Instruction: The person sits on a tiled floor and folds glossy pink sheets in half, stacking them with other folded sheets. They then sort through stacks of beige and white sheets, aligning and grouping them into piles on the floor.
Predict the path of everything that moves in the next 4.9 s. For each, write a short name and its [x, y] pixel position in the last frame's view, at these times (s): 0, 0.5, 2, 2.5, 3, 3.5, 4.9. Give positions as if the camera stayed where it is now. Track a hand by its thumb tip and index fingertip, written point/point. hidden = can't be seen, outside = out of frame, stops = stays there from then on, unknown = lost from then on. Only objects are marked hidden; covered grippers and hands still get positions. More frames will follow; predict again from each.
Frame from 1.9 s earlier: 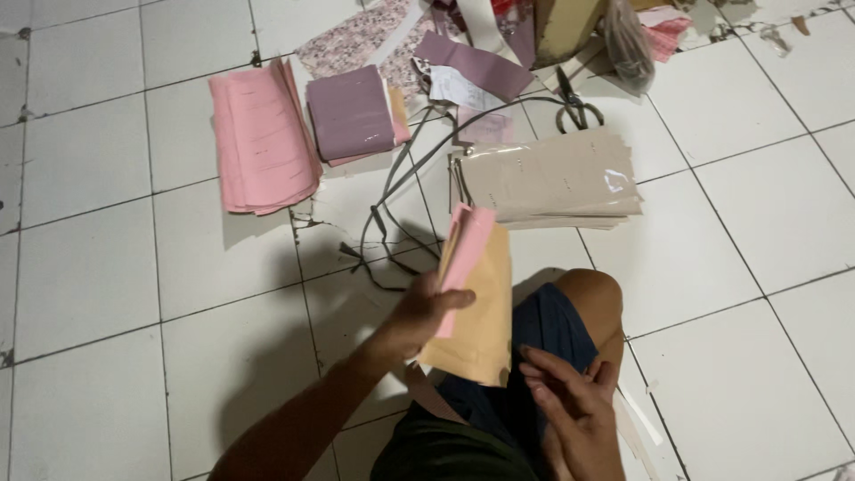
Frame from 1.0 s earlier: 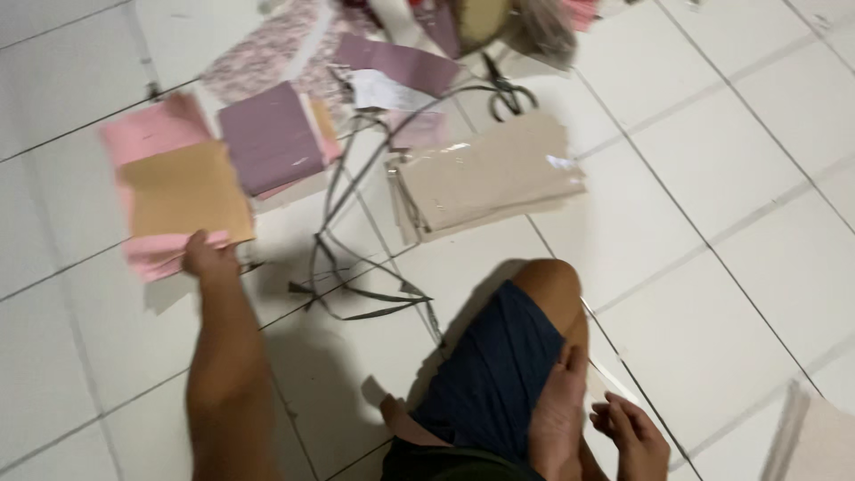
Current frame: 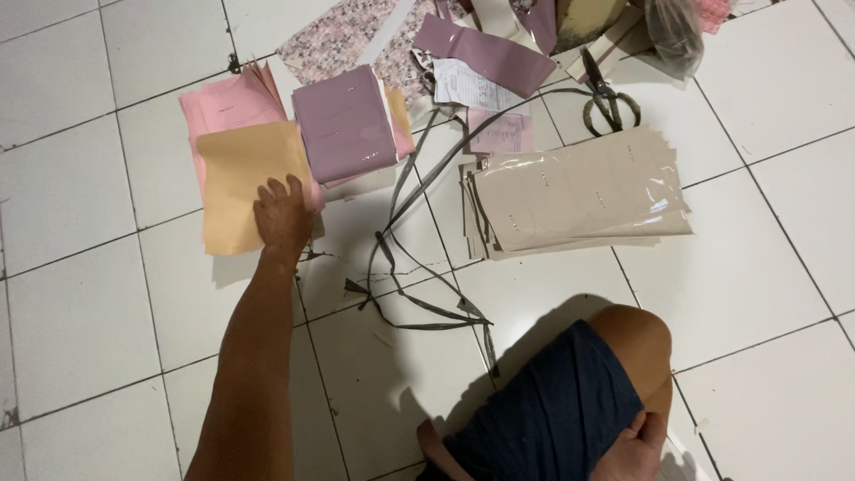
stack of tan and pink sheets: [252, 184] [242, 158] hidden hidden hidden [308, 219] [308, 219]
stack of purple sheets with white backs: hidden hidden outside outside outside outside [770, 436]
left hand: [312, 207]/[287, 172] [254, 186]/[245, 165] outside outside outside outside [747, 440]/[732, 443]
right hand: [639, 416]/[636, 411] [639, 424]/[643, 419] outside outside outside outside outside

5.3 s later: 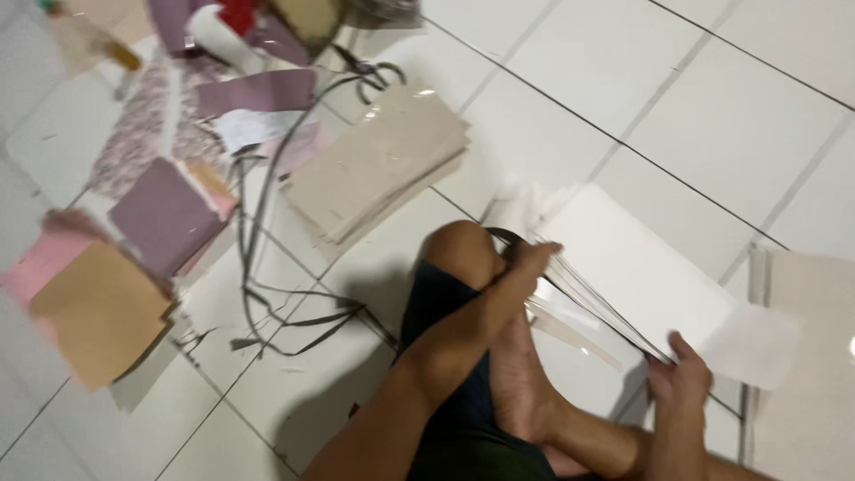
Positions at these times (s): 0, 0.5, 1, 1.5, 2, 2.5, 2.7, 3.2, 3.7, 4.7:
stack of purple sheets with white backs: [628, 274] [612, 270] [618, 276] [609, 286] [617, 291] [622, 296] stops
stack of purple sheets with white backs: [615, 291] [719, 283] [708, 274] [716, 311] stops
long purple sheet with smudged white back: [668, 305] [611, 282] [750, 355] stops
left hand: [566, 236]/[550, 248] [507, 189]/[491, 184] [555, 239]/[529, 204] [550, 255]/[535, 235] [557, 249]/[551, 248] [567, 258]/[559, 260] [568, 264]/[563, 257] [567, 263]/[564, 257] [561, 258]/[563, 256] [565, 271]/[566, 262]
right hand: [673, 328]/[673, 323] [660, 340]/[661, 351] [666, 344]/[702, 351] [665, 335]/[692, 336] [583, 295]/[603, 282] [567, 278]/[570, 276] [564, 281]/[566, 278] [572, 273]/[566, 283] [574, 280]/[573, 279] [576, 274]/[575, 283]

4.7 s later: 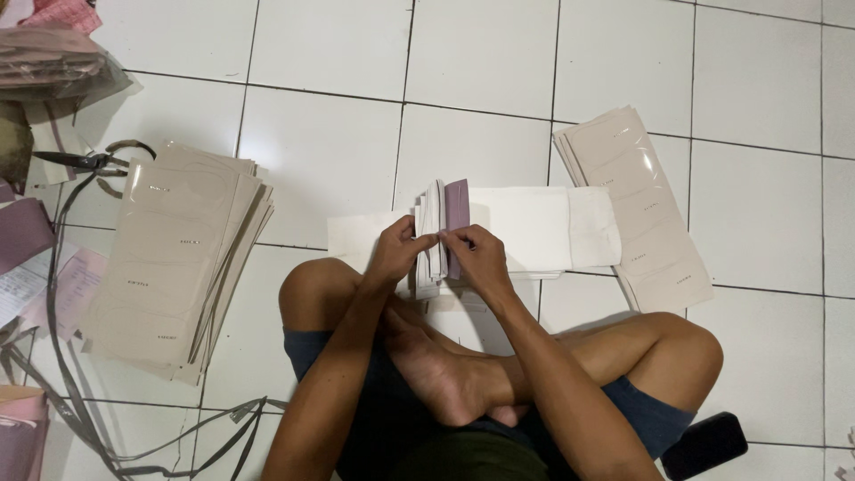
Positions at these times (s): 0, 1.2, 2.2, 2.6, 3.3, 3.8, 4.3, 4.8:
left hand: [435, 236]/[432, 226] [430, 232]/[428, 237] [430, 229]/[428, 237] [431, 232]/[432, 234] [431, 232]/[428, 239] stops
right hand: [443, 236]/[449, 241] [447, 234]/[452, 239] [458, 238]/[456, 224] [440, 241]/[452, 243] [453, 237]/[455, 232] [451, 237]/[453, 229] [450, 238]/[459, 222] [441, 239]/[448, 241]

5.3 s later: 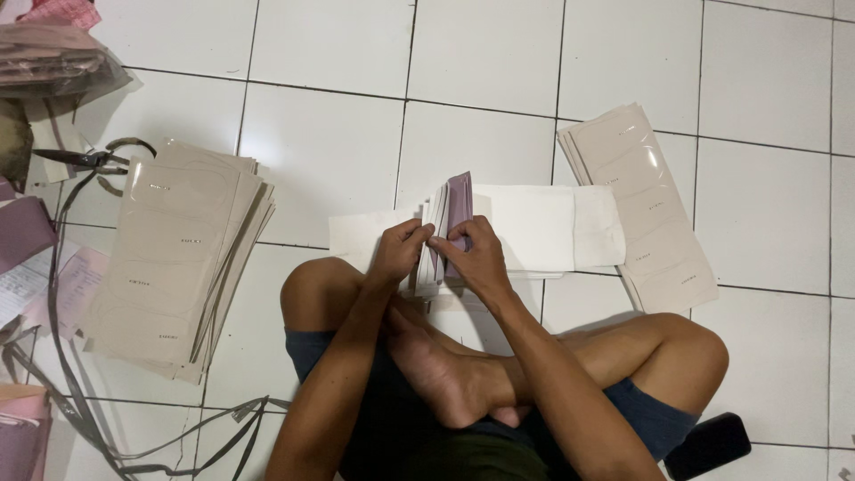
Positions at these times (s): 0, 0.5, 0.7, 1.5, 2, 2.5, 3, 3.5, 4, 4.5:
stack of purple sheets with white backs: [494, 227] [497, 228] [499, 227] [481, 262] [333, 330] outside outside outside outside hidden
left hand: [429, 228]/[429, 244] [421, 222]/[404, 202] [441, 220]/[434, 215] [413, 292]/[418, 270] [269, 380]/[278, 379] outside outside outside outside [396, 241]/[381, 225]
right hand: [437, 242]/[454, 243] [473, 233]/[477, 240] [459, 240]/[459, 236] [558, 252]/[533, 239] [436, 268]/[430, 245] [400, 300]/[390, 306] [418, 282]/[414, 292] [415, 292]/[413, 303] [404, 325]/[396, 333] [495, 296]/[490, 283]

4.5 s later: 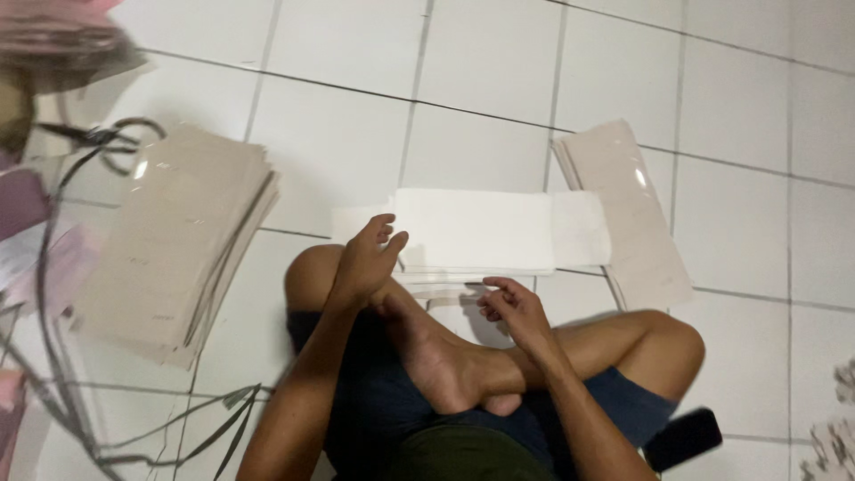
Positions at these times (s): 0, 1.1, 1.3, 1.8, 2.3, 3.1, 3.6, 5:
stack of purple sheets with white backs: [473, 232] [496, 229] [635, 237] [743, 280] [690, 266] [456, 207] [458, 207] [483, 231]
long purple sheet with smudged white back: [578, 230] [471, 235] [448, 240] [481, 237] [454, 216] [458, 212] [517, 227] [517, 227]
left hand: [397, 235]/[381, 220] [393, 224]/[369, 206] [389, 235]/[360, 208] [358, 244]/[344, 222] [346, 210]/[312, 190] [328, 199]/[327, 201] [381, 222]/[360, 197] [459, 233]/[469, 236]
right hand: [489, 295]/[484, 283] [534, 239]/[535, 226] [649, 253]/[644, 232] [745, 293]/[738, 269] [710, 278]/[708, 256] [507, 223]/[507, 221] [503, 229]/[504, 225] [492, 246]/[498, 231]

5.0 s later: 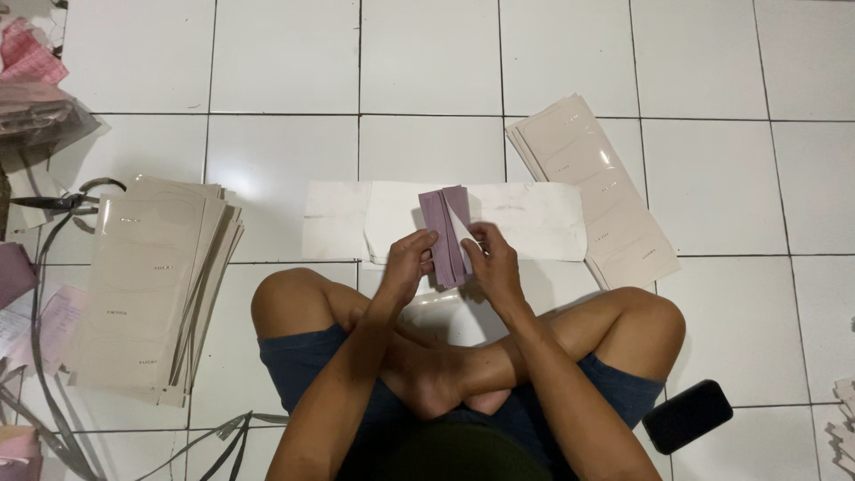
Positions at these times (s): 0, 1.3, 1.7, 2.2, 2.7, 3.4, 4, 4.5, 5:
right hand: [465, 243]/[470, 227] [466, 241]/[470, 236] [457, 250]/[465, 243] [457, 246]/[460, 247] [463, 245]/[464, 235] [460, 244]/[460, 245] [452, 251]/[462, 245] [469, 246]/[468, 233] [462, 248]/[465, 244]

